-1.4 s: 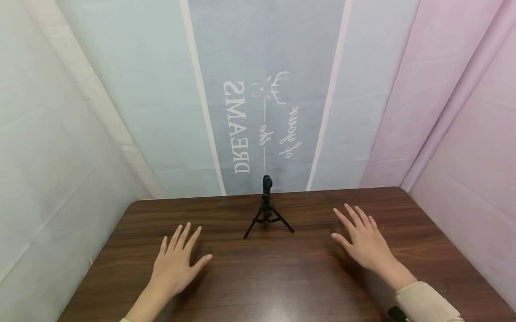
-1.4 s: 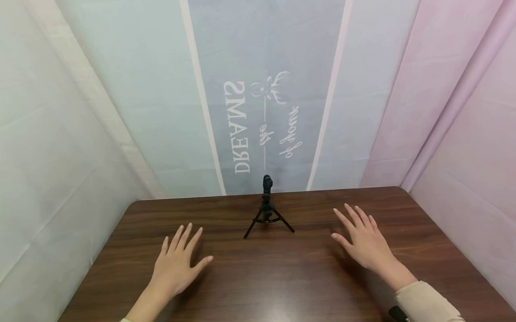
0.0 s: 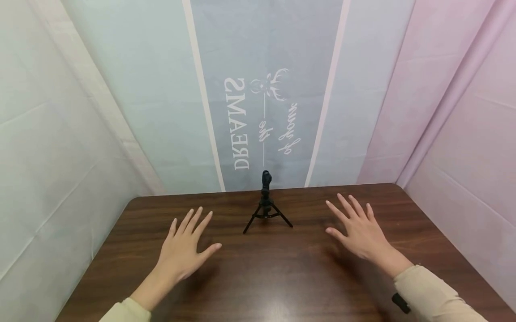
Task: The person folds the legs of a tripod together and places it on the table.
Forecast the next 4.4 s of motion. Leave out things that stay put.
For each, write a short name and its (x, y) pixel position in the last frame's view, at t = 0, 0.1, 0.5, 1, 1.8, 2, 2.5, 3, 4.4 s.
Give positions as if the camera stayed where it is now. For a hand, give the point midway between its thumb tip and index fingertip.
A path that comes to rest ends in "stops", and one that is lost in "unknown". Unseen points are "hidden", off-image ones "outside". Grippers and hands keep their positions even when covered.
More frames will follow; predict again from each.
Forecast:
left hand: (218, 231) (219, 229) (225, 221) (233, 215) (245, 206) (248, 204) (254, 195) (260, 185) (272, 179)
right hand: (332, 217) (331, 218) (330, 214) (321, 215) (305, 217) (303, 217) (297, 216) (293, 216) (285, 218)

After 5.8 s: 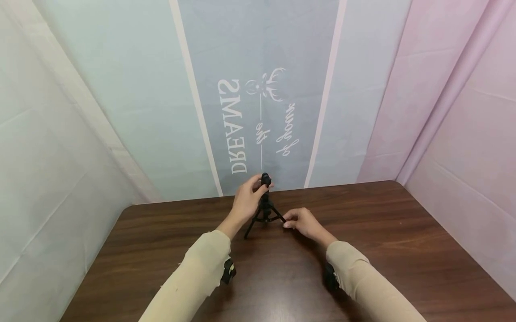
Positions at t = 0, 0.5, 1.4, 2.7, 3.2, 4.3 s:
small black tripod: (264, 204) (260, 203) (258, 203) (260, 201) (253, 197) (255, 209)
left hand: (274, 182) (269, 182) (266, 181) (260, 181) (239, 177) (238, 211)
right hand: (287, 226) (282, 224) (278, 223) (271, 218) (275, 218) (289, 208)

